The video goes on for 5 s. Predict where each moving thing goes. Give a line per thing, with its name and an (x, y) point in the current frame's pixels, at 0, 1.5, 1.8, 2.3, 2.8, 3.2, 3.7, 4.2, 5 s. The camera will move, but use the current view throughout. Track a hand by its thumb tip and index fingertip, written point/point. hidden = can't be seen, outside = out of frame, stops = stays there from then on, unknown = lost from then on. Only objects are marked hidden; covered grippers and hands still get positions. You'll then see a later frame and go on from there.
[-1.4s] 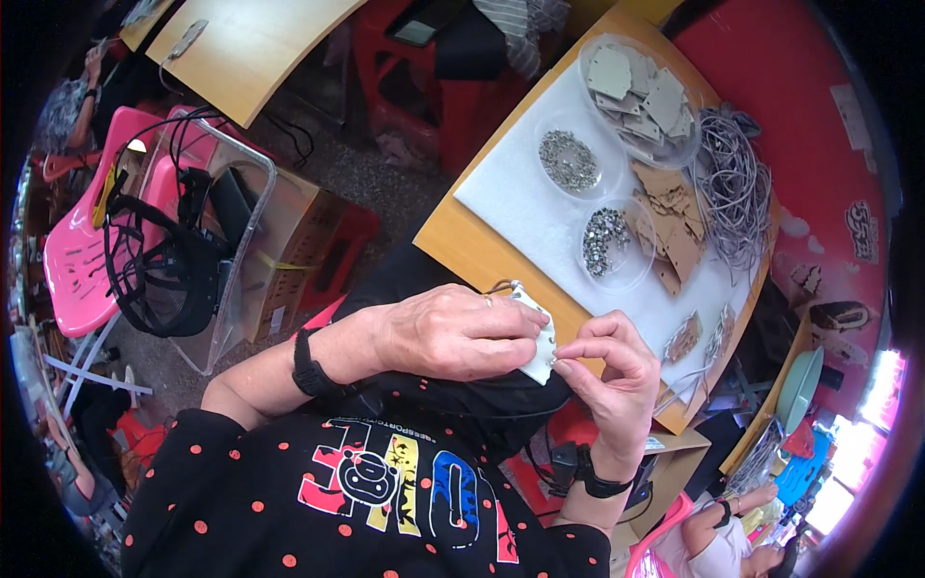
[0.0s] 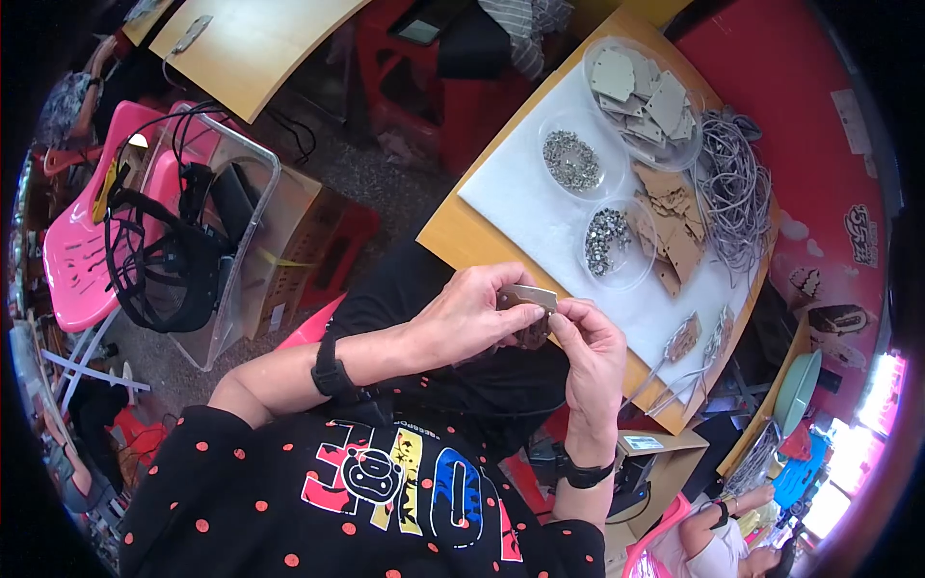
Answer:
brown and grey layered tag with cord: (530, 315) (502, 301) (509, 304) (530, 300) (547, 298) (551, 299) (548, 299) (548, 298) (544, 290)
small metal rivet: hidden hidden hidden hidden hidden (591, 292) (569, 282) (571, 281) hidden
left hand: (539, 312)/(533, 306) (507, 284)/(515, 285) (513, 285)/(521, 285) (532, 274)/(539, 277) (550, 265)/(557, 272) (554, 266)/(561, 270) (560, 272)/(566, 274) (557, 277)/(567, 279) (554, 284)/(564, 283)
right hand: (553, 317)/(550, 311) (637, 242)/(633, 241) (636, 242)/(633, 243) (651, 271)/(654, 264) (632, 295)/(633, 276) (595, 300)/(601, 289) (566, 296)/(575, 284) stops

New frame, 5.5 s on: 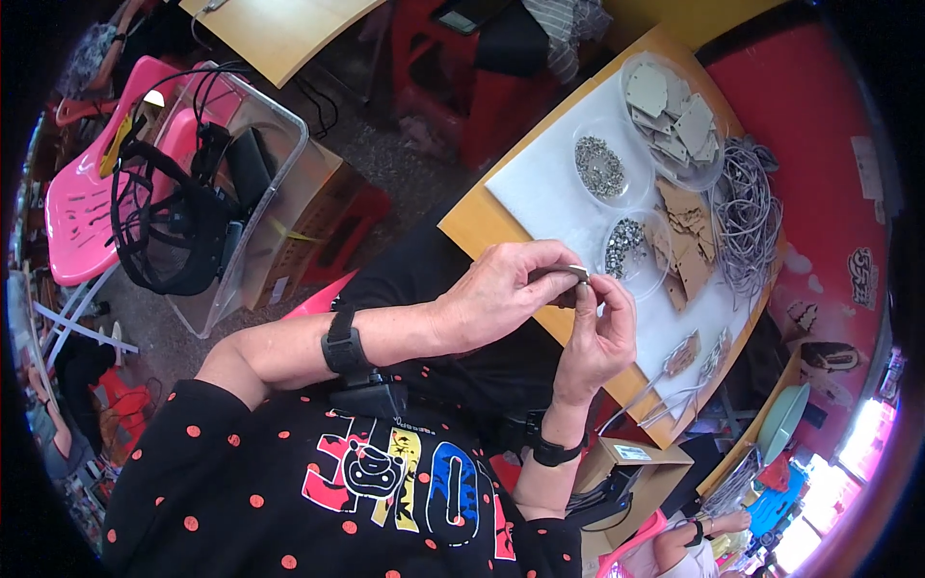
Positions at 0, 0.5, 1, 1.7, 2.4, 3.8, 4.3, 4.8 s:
brown and grey layered tag with cord: (562, 285) (550, 292) (548, 283) (513, 335) (643, 362) (722, 348) stops
left hand: (570, 279)/(579, 279) (559, 286)/(557, 267) (554, 260)/(557, 242) (538, 308)/(533, 312) (528, 290)/(536, 307) (507, 290)/(499, 310) (486, 264)/(485, 287) (427, 247)/(432, 277)
right hand: (580, 288)/(592, 281) (571, 300)/(582, 294) (572, 299)/(578, 279) (532, 351)/(531, 338) (644, 402)/(636, 397) (480, 387)/(490, 366) (472, 391)/(482, 371) (462, 406)/(464, 390)

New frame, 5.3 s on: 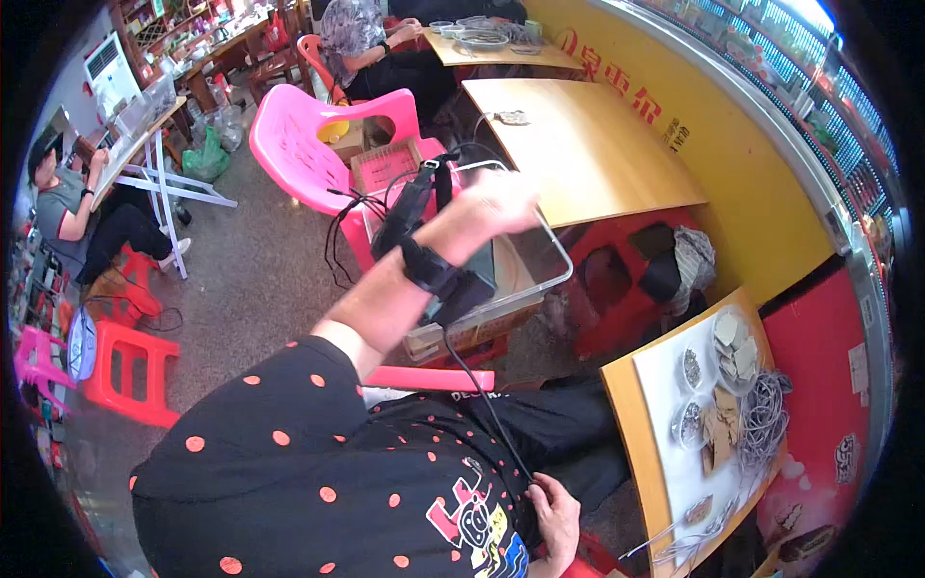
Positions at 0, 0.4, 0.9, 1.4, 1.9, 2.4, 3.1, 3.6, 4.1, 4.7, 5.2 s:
left hand: (537, 225)/(517, 213) (453, 203)/(443, 162) (525, 365)/(531, 355) (484, 383)/(492, 375) (476, 377)/(471, 371) (477, 387)/(466, 386) (585, 407)/(583, 405) (608, 416)/(608, 419) (592, 426)/(597, 428) (589, 405)/(592, 407) (590, 417)/(588, 422)
right hand: (535, 488)/(538, 477) (559, 466)/(562, 454) (561, 476)/(566, 470) (520, 572)/(522, 571) (478, 571)/(482, 575) (537, 523)/(543, 523) (578, 508)/(590, 495) (617, 475)/(618, 446) (600, 460)/(592, 439) (617, 440)/(600, 425) (648, 486)/(636, 471)

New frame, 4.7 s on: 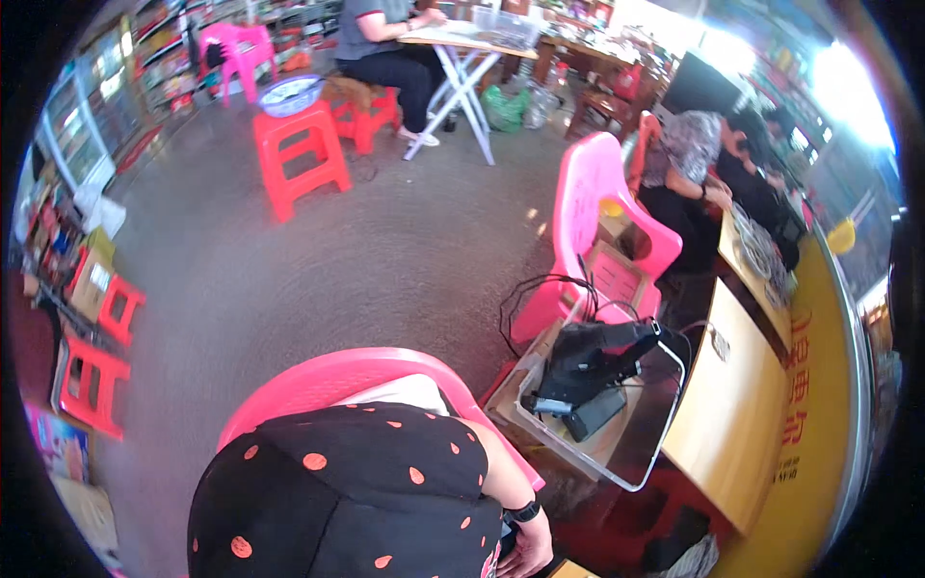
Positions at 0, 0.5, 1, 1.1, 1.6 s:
left hand: (527, 566)/(526, 569) (517, 573)/(511, 574) outside (563, 570)/(559, 573) (525, 572)/(519, 574)
right hand: outside outside (512, 549)/(517, 541) (513, 569)/(516, 561) (479, 564)/(485, 553)

